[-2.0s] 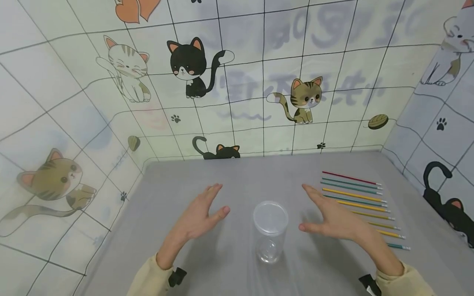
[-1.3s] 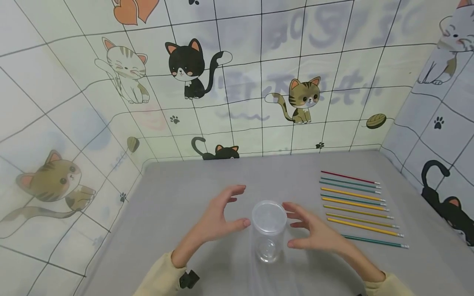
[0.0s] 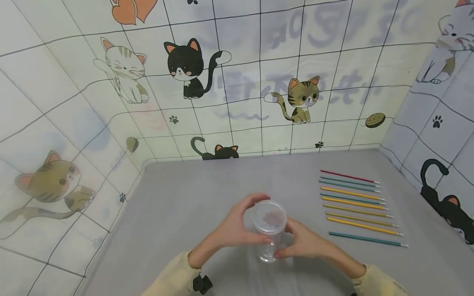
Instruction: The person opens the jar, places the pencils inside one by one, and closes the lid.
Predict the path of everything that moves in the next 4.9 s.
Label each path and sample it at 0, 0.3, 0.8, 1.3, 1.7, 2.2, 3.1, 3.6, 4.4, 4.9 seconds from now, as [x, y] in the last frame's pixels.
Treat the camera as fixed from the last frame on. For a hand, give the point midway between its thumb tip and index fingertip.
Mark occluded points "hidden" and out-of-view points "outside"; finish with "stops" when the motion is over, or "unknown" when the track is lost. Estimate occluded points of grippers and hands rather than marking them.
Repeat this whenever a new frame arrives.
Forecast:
left hand: [273, 218] [272, 217] [281, 218] [281, 217] [282, 214] [278, 210] [270, 212] stops

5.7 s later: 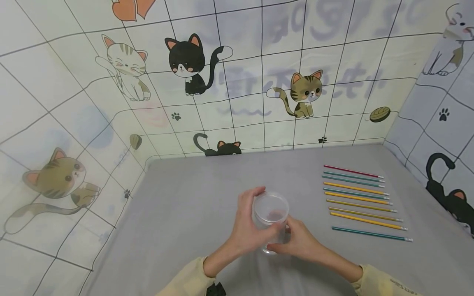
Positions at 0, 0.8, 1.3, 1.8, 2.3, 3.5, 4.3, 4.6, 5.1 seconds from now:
clear round plastic lid: [271, 208] [269, 208] [256, 217] [243, 235] [245, 253] [269, 282] [273, 289] stops
left hand: [277, 205] [277, 206] [266, 215] [252, 232] [253, 255] [278, 286] [281, 293] [281, 293] [281, 286]

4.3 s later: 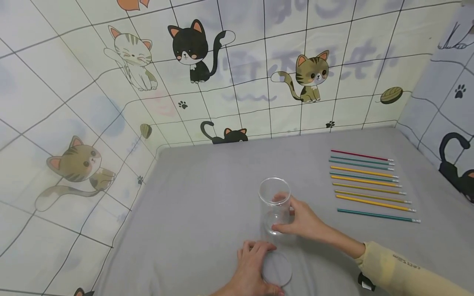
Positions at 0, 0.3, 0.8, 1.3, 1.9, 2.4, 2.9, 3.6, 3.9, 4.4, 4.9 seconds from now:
left hand: [284, 271] [284, 271] [284, 265] [271, 216] [278, 210] stops
right hand: [276, 214] [276, 214] [276, 214] [277, 214] [284, 215] [293, 215] [319, 206] [350, 201] [357, 204] [356, 206] [352, 208]

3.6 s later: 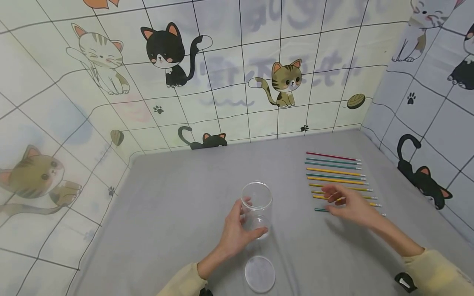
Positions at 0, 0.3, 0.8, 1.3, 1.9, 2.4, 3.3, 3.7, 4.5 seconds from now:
teal pencil: [350, 211] [350, 211] [350, 211] [350, 211] [350, 211] [350, 212] [350, 209] [337, 196] [298, 166]
right hand: [326, 200] [332, 202] [331, 204] [328, 206] [327, 210] [329, 212] [329, 199] [321, 180] [287, 145]

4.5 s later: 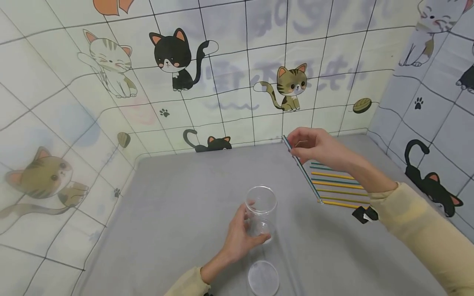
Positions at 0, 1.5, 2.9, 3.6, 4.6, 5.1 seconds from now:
teal pencil: [303, 170] [260, 170] [259, 194] [261, 212] stops
right hand: [292, 149] [255, 145] [256, 167] [258, 169] [286, 166] [312, 170]

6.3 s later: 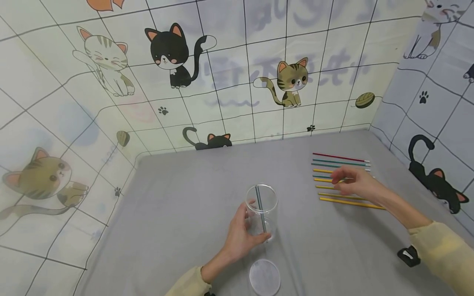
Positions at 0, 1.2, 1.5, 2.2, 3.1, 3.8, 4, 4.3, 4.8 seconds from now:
yellow pencil: [355, 204] [355, 204] [355, 204] [355, 204] [355, 204] [354, 204] [354, 203] [351, 199] [327, 183]
right hand: [336, 182] [339, 192] [338, 194] [336, 197] [334, 204] [337, 199] [337, 195] [335, 188] [312, 169]

